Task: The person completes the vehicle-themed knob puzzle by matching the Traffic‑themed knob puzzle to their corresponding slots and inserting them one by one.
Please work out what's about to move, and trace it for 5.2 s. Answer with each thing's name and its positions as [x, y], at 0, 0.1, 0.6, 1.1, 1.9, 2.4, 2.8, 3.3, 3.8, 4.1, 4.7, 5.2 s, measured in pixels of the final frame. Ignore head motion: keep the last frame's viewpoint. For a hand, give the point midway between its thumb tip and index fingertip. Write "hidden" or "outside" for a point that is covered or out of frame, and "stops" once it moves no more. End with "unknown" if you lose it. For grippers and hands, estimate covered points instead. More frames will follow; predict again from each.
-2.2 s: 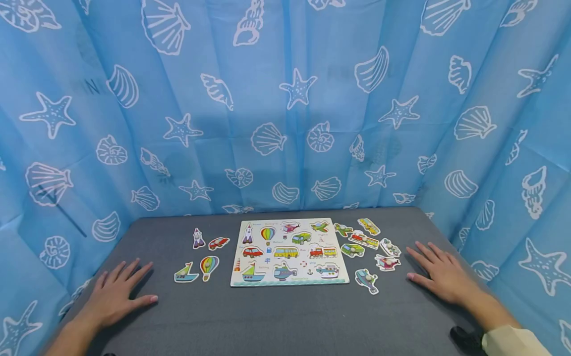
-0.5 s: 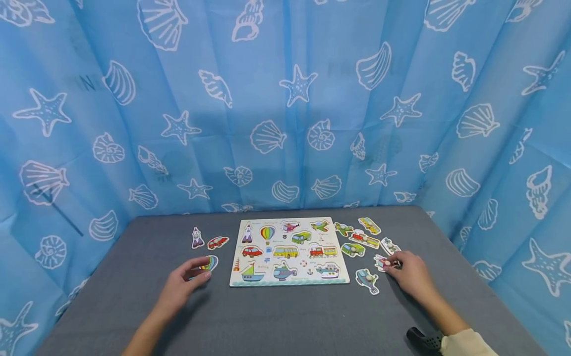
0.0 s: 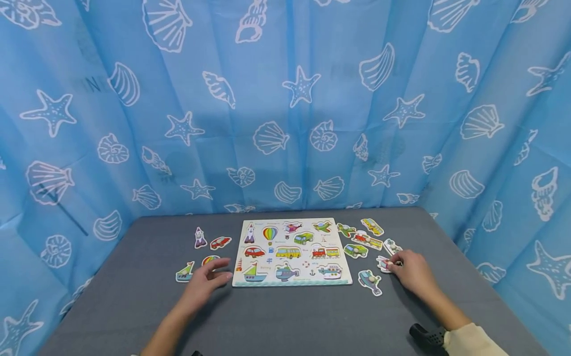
pink helicopter puzzle piece: [386, 264] [387, 264] [383, 257] [375, 242] [343, 225] [330, 222] [321, 223] [310, 225] [298, 226] [293, 228] stops
right hand: [395, 266] [395, 266] [393, 258] [381, 242] [351, 225] [337, 222] [326, 225] [316, 225] [305, 226] [300, 227] stops

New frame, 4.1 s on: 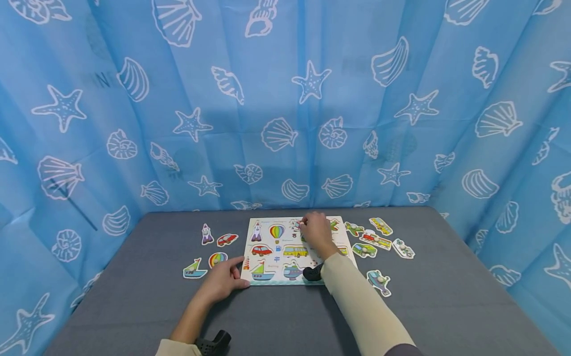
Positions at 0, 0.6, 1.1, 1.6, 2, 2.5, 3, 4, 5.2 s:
right hand: [307, 225] [304, 225] [303, 223] [305, 226] [310, 229] [327, 238] [347, 254] [376, 276] [378, 273]

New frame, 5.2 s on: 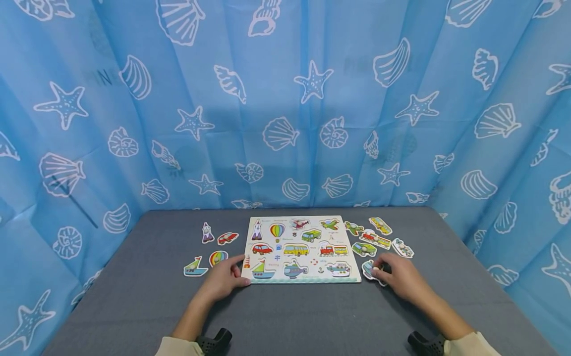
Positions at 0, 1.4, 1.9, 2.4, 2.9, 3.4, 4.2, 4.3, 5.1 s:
blue submarine puzzle piece: [374, 272] [319, 267] [304, 269] [296, 270] stops
right hand: [378, 272] [322, 265] [307, 268] [298, 268] [296, 268] [295, 266] [318, 258] [323, 257] [359, 253]

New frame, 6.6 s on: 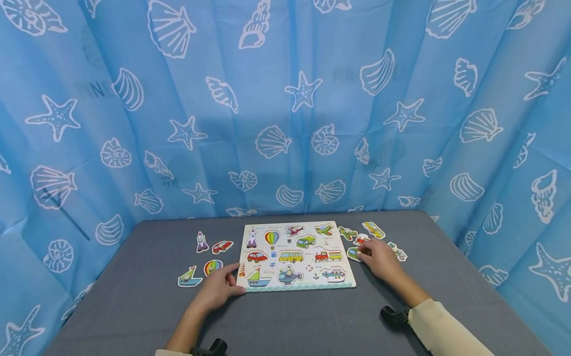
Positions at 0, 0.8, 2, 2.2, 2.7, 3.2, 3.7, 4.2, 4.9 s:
green truck puzzle piece: [357, 254] [348, 249] [314, 240] [311, 240] [304, 242] stops
right hand: [363, 255] [354, 249] [319, 240] [316, 240] [310, 241] [310, 242] [309, 243] [311, 240] [335, 233]

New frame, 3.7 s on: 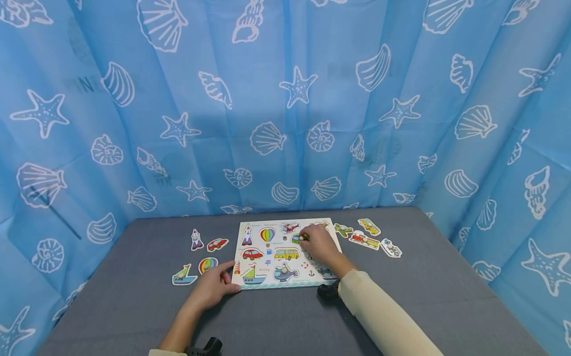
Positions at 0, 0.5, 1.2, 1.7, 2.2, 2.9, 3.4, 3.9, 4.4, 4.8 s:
green airplane puzzle piece: [344, 230] [344, 230] [344, 230] [344, 230] [341, 230] [341, 230] [340, 225] [329, 224] [323, 226] [322, 226]
right hand: [305, 240] [307, 238] [331, 231] [346, 228] [349, 229] [349, 230] [349, 224] [336, 223] [330, 226] [329, 225]

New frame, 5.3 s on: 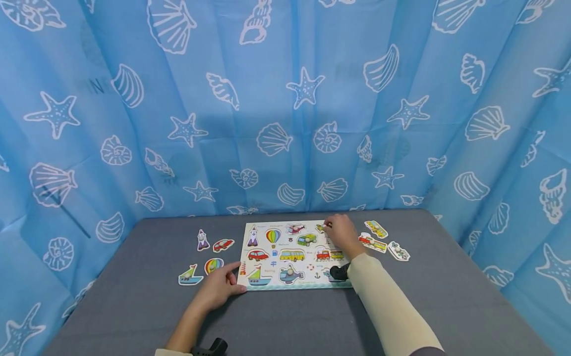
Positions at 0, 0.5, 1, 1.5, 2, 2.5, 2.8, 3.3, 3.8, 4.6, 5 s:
yellow bus puzzle piece: [377, 229] [377, 229] [377, 229] [377, 229] [377, 229] [374, 227] [374, 227] [368, 228] [352, 233] [316, 247] [301, 255]
right hand: [330, 228] [330, 228] [332, 225] [354, 222] [373, 226] [382, 227] [384, 228] [377, 227] [360, 231] [324, 248] [307, 255]

